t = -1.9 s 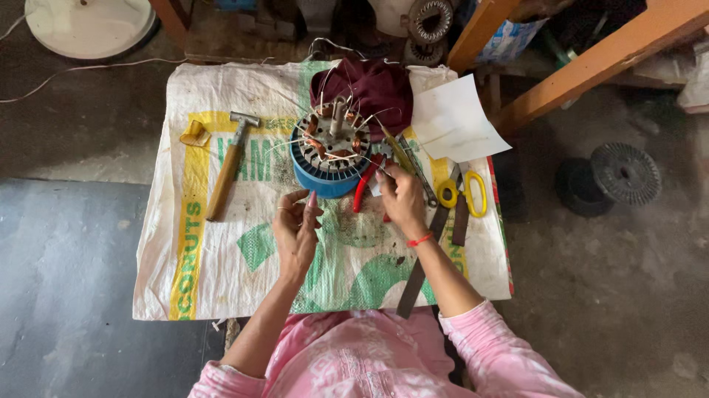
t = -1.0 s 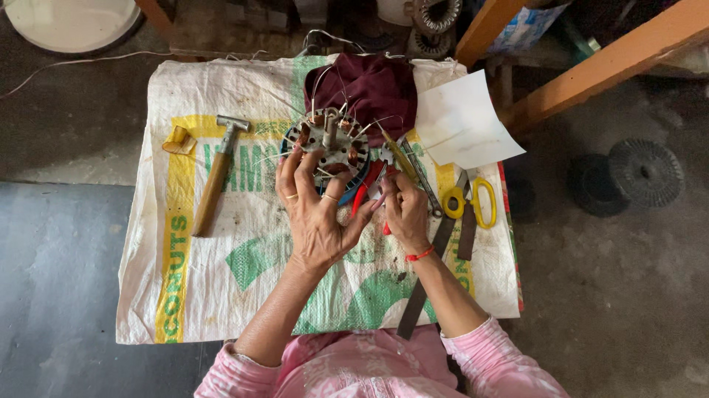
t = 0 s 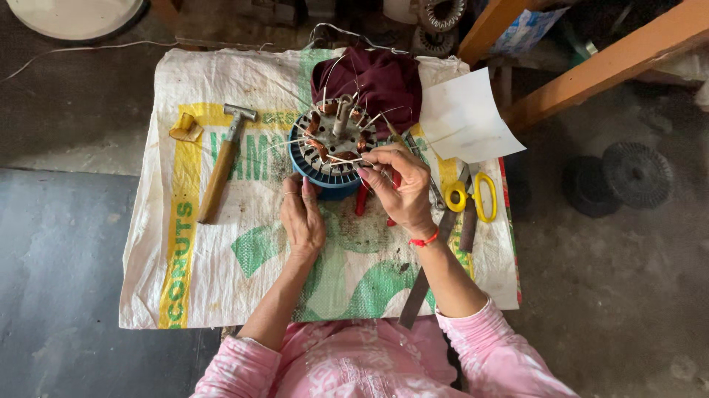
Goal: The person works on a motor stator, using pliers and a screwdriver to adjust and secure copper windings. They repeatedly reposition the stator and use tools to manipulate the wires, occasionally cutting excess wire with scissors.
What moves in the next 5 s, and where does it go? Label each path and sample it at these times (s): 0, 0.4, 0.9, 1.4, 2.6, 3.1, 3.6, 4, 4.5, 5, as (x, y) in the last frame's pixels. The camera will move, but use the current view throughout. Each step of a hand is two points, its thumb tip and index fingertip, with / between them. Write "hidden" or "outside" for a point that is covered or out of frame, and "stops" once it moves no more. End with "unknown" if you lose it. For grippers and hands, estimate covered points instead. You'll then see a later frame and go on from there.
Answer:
left hand: (305, 180)/(306, 173) (334, 189)/(302, 186) (341, 179)/(353, 167) (346, 155)/(340, 146) (341, 193)/(290, 160) (327, 191)/(296, 145) (293, 173)/(304, 127) (278, 204)/(281, 180) (354, 196)/(350, 176) (346, 173)/(344, 150)
right hand: (361, 171)/(366, 158) (361, 161)/(359, 156) (361, 162)/(361, 156) (363, 167)/(363, 159) (390, 168)/(397, 156) (392, 133)/(393, 125) (383, 174)/(384, 169) (407, 190)/(407, 183) (371, 132)/(366, 111) (364, 153)/(355, 137)

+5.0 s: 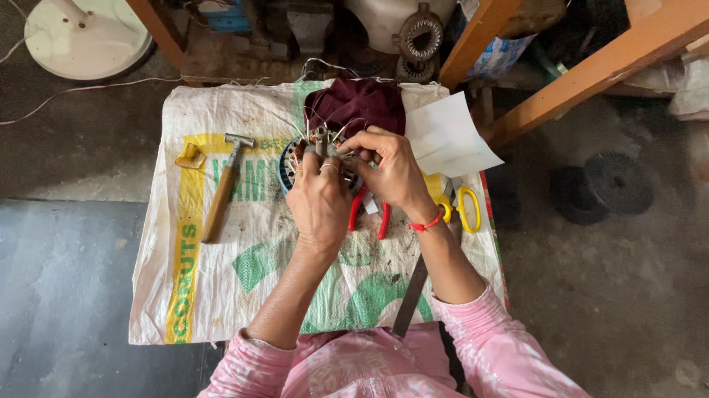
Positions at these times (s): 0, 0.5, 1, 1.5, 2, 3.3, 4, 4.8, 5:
small white insulation sleeve: hidden hidden (349, 161) (347, 162) (424, 162) hidden hidden hidden hidden
left hand: (338, 182)/(334, 162) (334, 175)/(335, 164) (326, 167)/(322, 162) (330, 173)/(325, 161) (344, 196)/(336, 173) (340, 177)/(341, 172) (341, 174)/(336, 164) stops
right hand: (352, 163)/(342, 149) (345, 166)/(343, 157) (363, 160)/(365, 159) (350, 167)/(350, 156) (439, 164)/(442, 165) (382, 167)/(371, 163) (369, 178)/(367, 175) (372, 150)/(373, 146) (373, 156)/(374, 150)

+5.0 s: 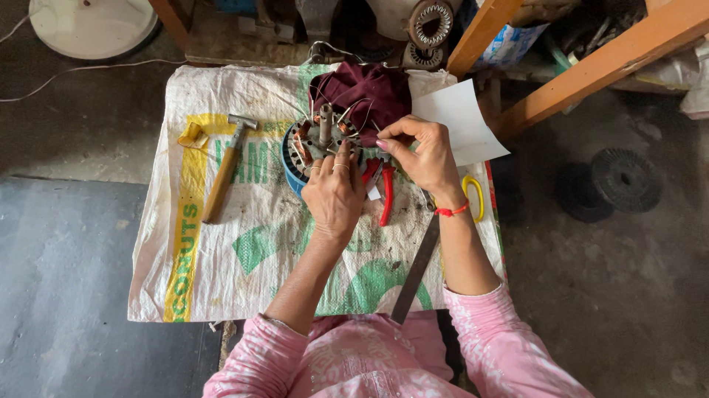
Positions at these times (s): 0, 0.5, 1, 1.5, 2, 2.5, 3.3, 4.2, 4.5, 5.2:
left hand: (351, 158)/(343, 140) (353, 158)/(343, 141) (362, 163)/(346, 140) (358, 162)/(352, 145) (355, 163)/(354, 148) (355, 165)/(353, 146) (352, 168)/(352, 148) stops
right hand: (380, 141)/(382, 135) (367, 156)/(362, 138) (373, 150)/(363, 141) (370, 148)/(365, 141) (375, 144)/(377, 147) (373, 154)/(376, 154) (375, 150)/(377, 154) (371, 158)/(376, 154) (370, 151)/(373, 150) (368, 153)/(371, 153)

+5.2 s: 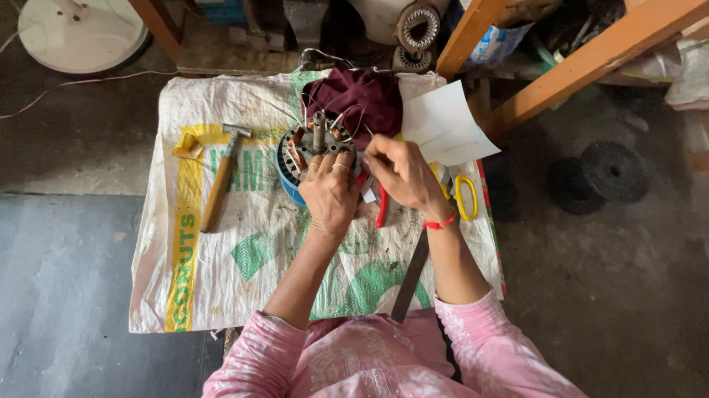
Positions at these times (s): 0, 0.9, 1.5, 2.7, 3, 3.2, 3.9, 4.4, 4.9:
left hand: (353, 171)/(348, 157) (349, 166)/(349, 159) (351, 174)/(349, 163) (352, 161)/(346, 151) (356, 164)/(350, 159) (356, 165)/(349, 159) (350, 168)/(347, 163) (349, 168)/(349, 162) (360, 200)/(345, 183)
right hand: (364, 157)/(366, 157) (370, 156)/(371, 153) (364, 163)/(368, 162) (377, 162)/(376, 140) (372, 160)/(371, 153) (369, 162)/(370, 159) (364, 162)/(367, 157) (368, 148)/(372, 147) (366, 136)/(376, 135)

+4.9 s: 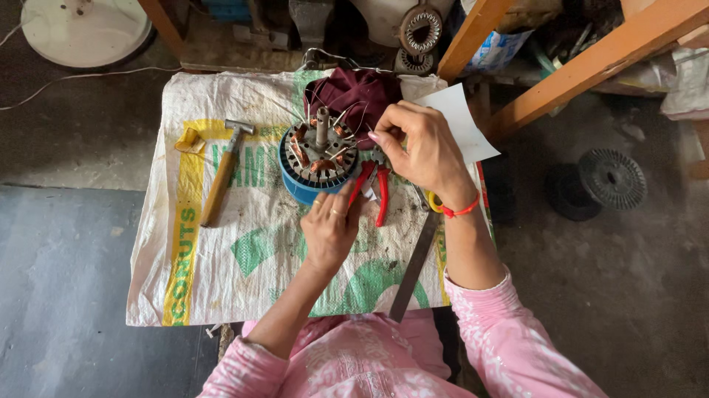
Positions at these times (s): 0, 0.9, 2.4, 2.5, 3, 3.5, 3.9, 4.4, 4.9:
left hand: (364, 196)/(350, 179) (341, 192)/(303, 161) (292, 165)/(298, 160) (291, 165)/(297, 159) (304, 193)/(295, 180) (294, 174)/(296, 161) (306, 151)/(309, 143) (311, 171)/(314, 153) (313, 172)/(316, 157)
right hand: (373, 131)/(383, 130) (382, 163)/(385, 165) (384, 162)/(389, 164) (383, 161)/(388, 164) (388, 164)/(388, 164) (354, 169)/(350, 160) (357, 171)/(356, 162) (341, 178)/(336, 157) (336, 180)/(326, 157)

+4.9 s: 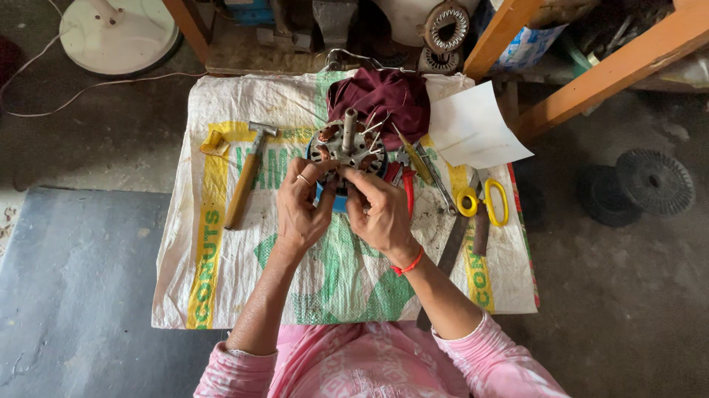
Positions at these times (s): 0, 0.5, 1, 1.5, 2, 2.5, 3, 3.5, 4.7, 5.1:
small white insulation sleeve: hidden hidden hidden hidden hidden hidden hidden hidden (365, 170) (464, 182)
left hand: (330, 181)/(333, 164) (338, 158)/(337, 145) (342, 172)/(340, 149) (368, 166)/(367, 151) (359, 167)/(366, 150) (363, 174)/(367, 168) (379, 209)/(388, 200) (327, 175)/(319, 162) (348, 165)/(349, 153) (347, 166)/(347, 156)
right hand: (353, 188)/(343, 165) (366, 184)/(359, 165) (358, 163)/(359, 160) (387, 164)/(390, 150) (374, 162)/(376, 148) (399, 129)/(399, 128) (388, 175)/(377, 195) (379, 187)/(379, 195) (368, 172)/(370, 165) (460, 182)/(460, 184)

